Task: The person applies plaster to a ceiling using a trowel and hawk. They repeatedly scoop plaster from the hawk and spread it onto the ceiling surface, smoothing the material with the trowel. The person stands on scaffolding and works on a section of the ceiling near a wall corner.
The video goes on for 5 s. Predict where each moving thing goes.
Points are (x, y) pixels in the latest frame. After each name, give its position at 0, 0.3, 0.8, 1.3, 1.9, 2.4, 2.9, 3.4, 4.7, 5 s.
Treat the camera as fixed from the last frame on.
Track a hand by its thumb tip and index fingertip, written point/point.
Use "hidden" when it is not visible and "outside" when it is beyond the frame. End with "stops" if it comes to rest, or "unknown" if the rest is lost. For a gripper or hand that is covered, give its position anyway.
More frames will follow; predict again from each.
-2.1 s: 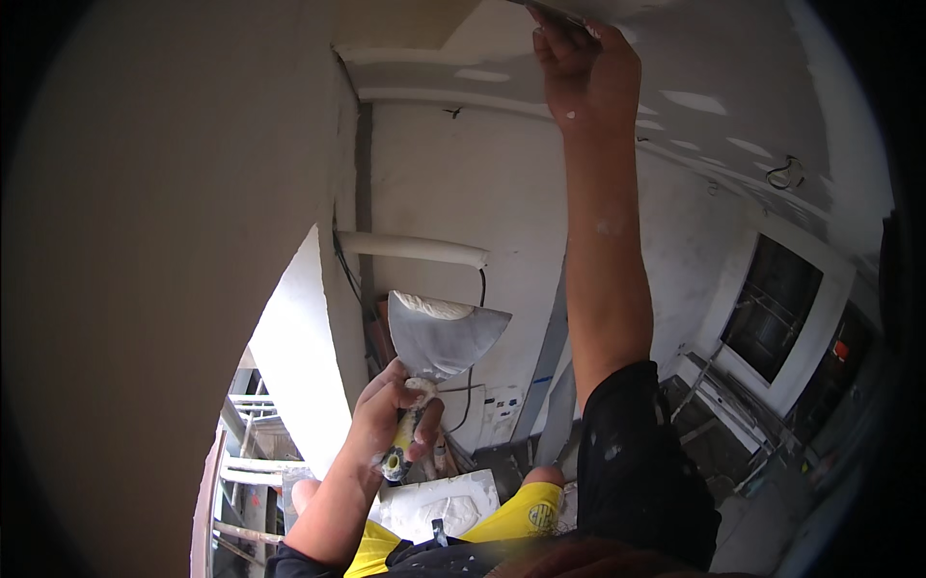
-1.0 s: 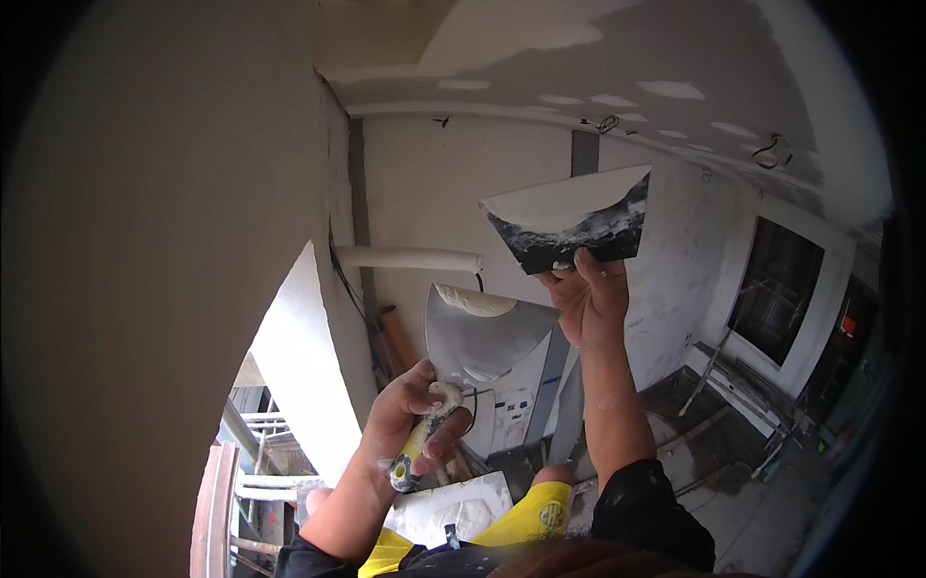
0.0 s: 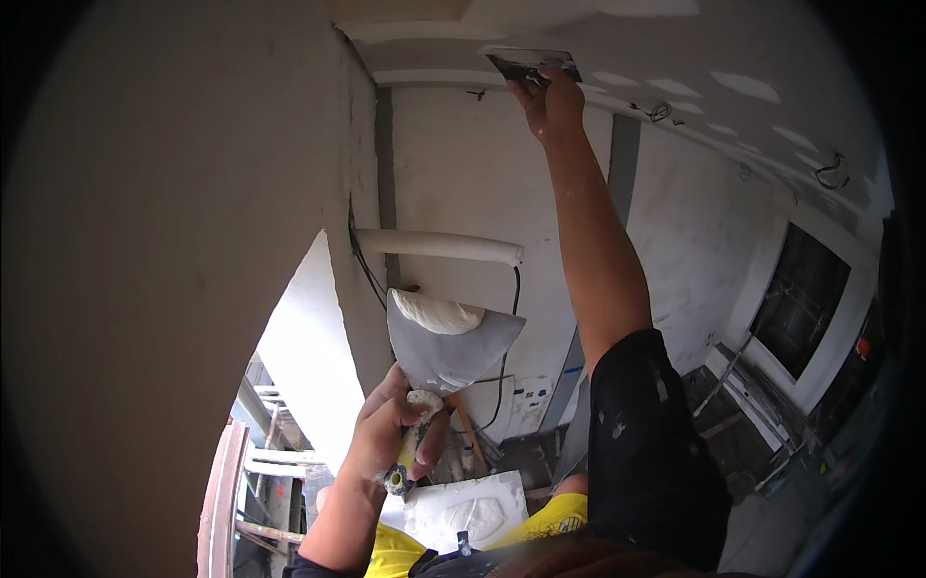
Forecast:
wide steel putty knife with yellow handle: (437, 367) (425, 372) (445, 378) (457, 383) (487, 389) (494, 381) (461, 353) (432, 377) (478, 387) (480, 382)
dark rectangular plastering blade: (534, 65) (525, 45) (546, 13) outside hidden (578, 279) (537, 221) (531, 54) (784, 23) (752, 85)
left hand: (417, 414)/(441, 359) (405, 414)/(426, 359) (423, 421)/(450, 375) (433, 423)/(460, 377) (457, 426)/(489, 384) (457, 411)/(494, 371) (424, 411)/(458, 339) (408, 416)/(434, 368) (446, 425)/(476, 387) (448, 420)/(477, 382)
right hand: (542, 67)/(538, 61) (533, 41)/(531, 36) (572, 15)/(563, 3) outside unknown

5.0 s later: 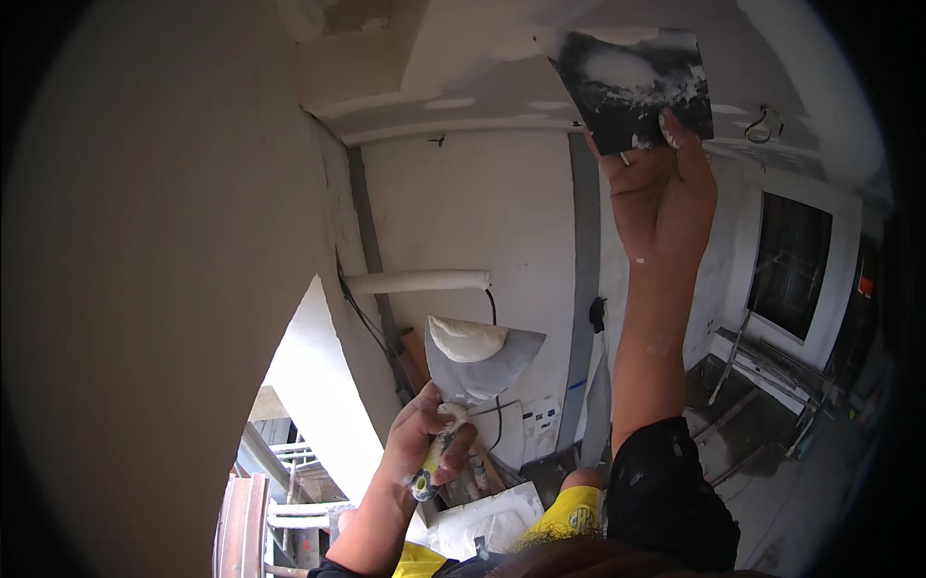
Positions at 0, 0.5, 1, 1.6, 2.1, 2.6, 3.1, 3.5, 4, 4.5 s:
wide steel putty knife with yellow handle: (467, 381) (472, 378) (442, 386) (422, 396) (434, 396) (454, 396) (431, 373) (418, 378) (437, 385) (469, 411)
dark rectangular plastering blade: (634, 87) (513, 319) (485, 142) (459, 86) (480, 58) outside (590, 270) (469, 399) (507, 351) (512, 351)
left hand: (446, 417)/(465, 382) (450, 419)/(475, 373) (425, 429)/(441, 381) (408, 438)/(421, 389) (418, 433)/(438, 395) (434, 435)/(454, 393) (442, 408)/(439, 372) (444, 408)/(430, 372) (422, 420)/(429, 384) (443, 444)/(474, 404)
right hand: (672, 123)/(656, 88) (527, 338)/(516, 315) (496, 145)/(495, 138) (472, 85)/(468, 82) (507, 58)/(498, 54) outside (621, 292)/(606, 267) (498, 399)/(484, 383) (534, 357)/(520, 334) (520, 372)/(509, 352)

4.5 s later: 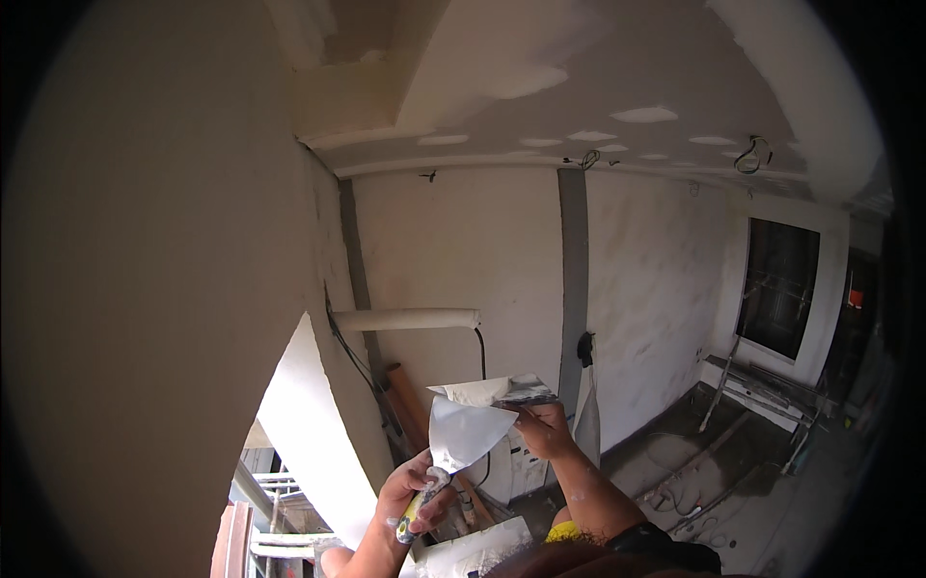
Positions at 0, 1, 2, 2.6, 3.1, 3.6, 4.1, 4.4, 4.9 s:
wide steel putty knife with yellow handle: (454, 451) (415, 415) (454, 444) (399, 411) (399, 409) (398, 449) stops
dark rectangular plastering blade: (498, 392) (466, 421) (482, 405) (483, 387) (443, 330) (437, 156) (434, 143) (435, 135) hidden
left hand: (428, 483)/(459, 444) (427, 449)/(420, 413) (436, 475)/(454, 441) (415, 435)/(401, 408) (400, 434)/(386, 402) (409, 468)/(398, 445) (406, 472)/(395, 450) (407, 476)/(396, 454) (411, 477)/(401, 455)
right hand: (505, 412)/(494, 393) (501, 426)/(485, 408) (486, 419)/(474, 401) (510, 386)/(495, 370) (467, 329)/(453, 312) (440, 158)/(438, 156) (436, 141)/(430, 139) (440, 131)/(432, 128) (444, 118)/(431, 114)

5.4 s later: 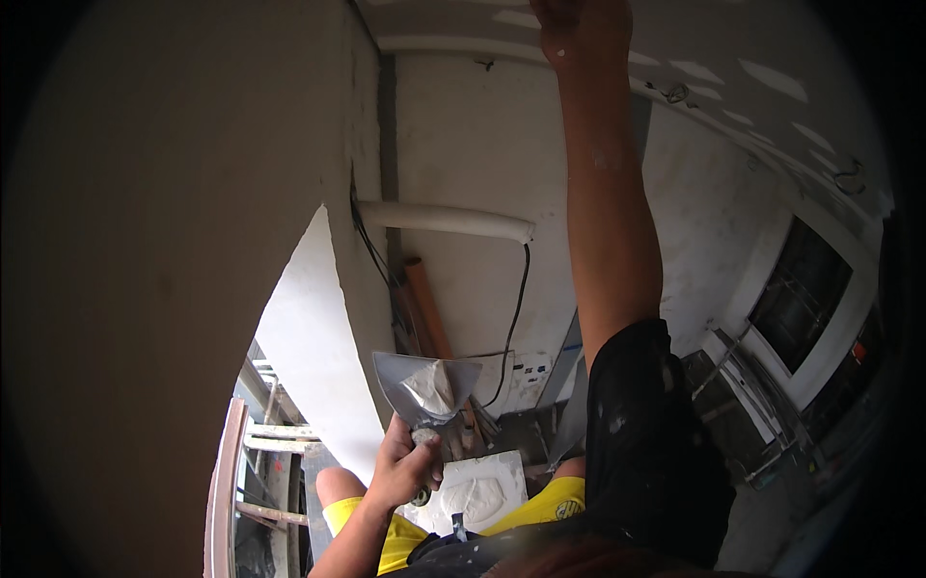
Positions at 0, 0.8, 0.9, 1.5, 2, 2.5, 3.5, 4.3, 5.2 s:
wide steel putty knife with yellow handle: (425, 410) (422, 414) (428, 411) (426, 415) (426, 413) (430, 410) (431, 415) (436, 458) (445, 458)
dark rectangular plastering blade: hidden (518, 19) (535, 11) outside outside (536, 70) (499, 357) (507, 29) outside
left hand: (435, 440)/(427, 405) (435, 440)/(425, 406) (437, 440)/(427, 405) (437, 442)/(430, 410) (436, 441)/(430, 410) (437, 439)/(433, 405) (403, 451)/(440, 398) (430, 462)/(442, 459) (437, 468)/(446, 464)
right hand: outside (526, 12)/(520, 8) (527, 7)/(522, 3) outside outside outside (505, 377)/(484, 354) (513, 25)/(505, 21) outside

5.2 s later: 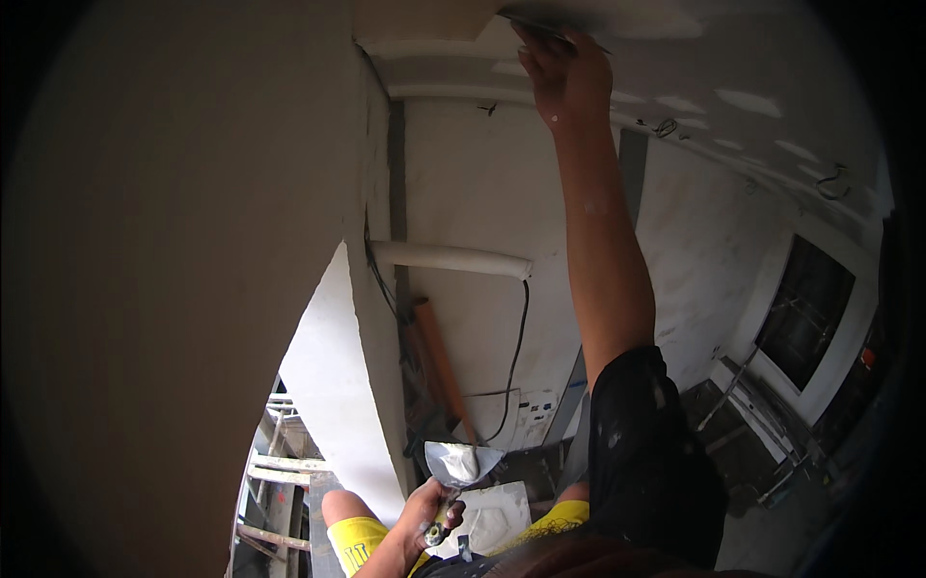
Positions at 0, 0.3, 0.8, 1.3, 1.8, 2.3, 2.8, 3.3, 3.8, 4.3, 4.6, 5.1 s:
wide steel putty knife with yellow handle: (456, 478) (459, 477) (454, 464) (483, 445) (458, 418) (472, 413) (479, 441) (456, 451) (484, 464) (457, 438) (439, 427) (483, 470)
dark rectangular plastering blade: (550, 29) (572, 15) (639, 169) (547, 396) (550, 424) (569, 436) (515, 437) (579, 396) (538, 435) (501, 424) (511, 434) (545, 435)
left hand: (448, 488)/(457, 485) (452, 486)/(463, 482) (449, 481)/(468, 463) (468, 468)/(490, 439) (452, 446)/(461, 417) (479, 440)/(473, 411) (469, 452)/(485, 422) (451, 471)/(461, 451) (471, 487)/(489, 458) (467, 460)/(468, 439) (445, 450)/(445, 428) (463, 492)/(483, 465)
right hand: (569, 32)/(555, 25) (607, 20)/(587, 8) (667, 212)/(658, 177) (546, 411)/(539, 395) (551, 433)/(547, 430) (583, 444)/(572, 432) (535, 438)/(524, 424) (589, 422)/(586, 404) (551, 442)/(535, 432) (529, 435)/(503, 423) (532, 442)/(508, 434) (540, 446)/(529, 432)

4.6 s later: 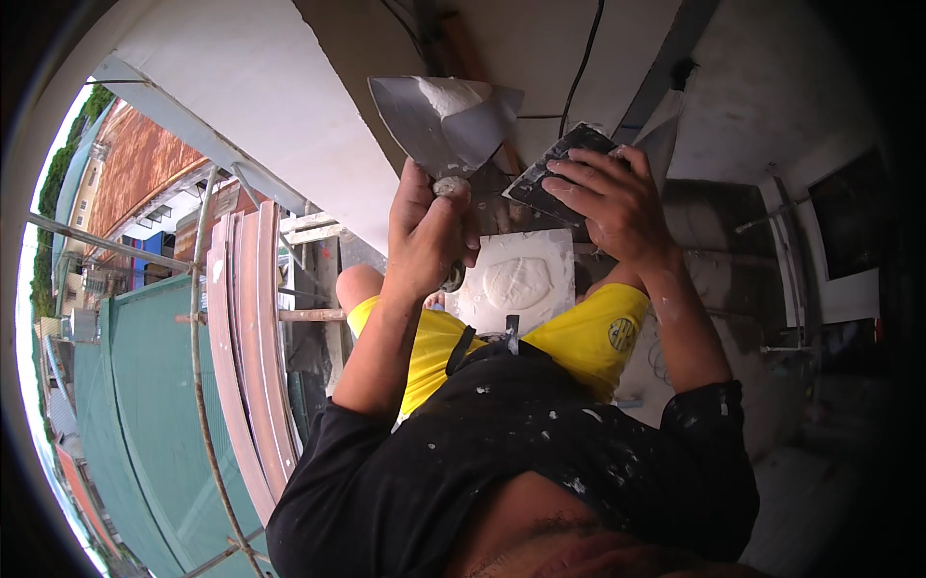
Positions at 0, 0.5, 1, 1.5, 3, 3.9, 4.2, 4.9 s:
wide steel putty knife with yellow handle: (449, 156) (516, 225) (473, 167) (496, 166) (454, 147) (450, 214) (450, 216) (454, 223)
dark rectangular plastering blade: (561, 173) (611, 186) (610, 172) (567, 180) (572, 121) hidden hidden hidden
left hand: (458, 193)/(459, 158) (486, 259)/(517, 217) (487, 207)/(484, 164) (461, 213)/(489, 161) (484, 195)/(454, 131) (465, 251)/(458, 212) (463, 253)/(455, 218) (467, 262)/(461, 222)
right hand: (590, 192)/(557, 172) (602, 201)/(588, 176) (641, 182)/(629, 160) (605, 181)/(588, 159) (638, 140)/(604, 101) unknown

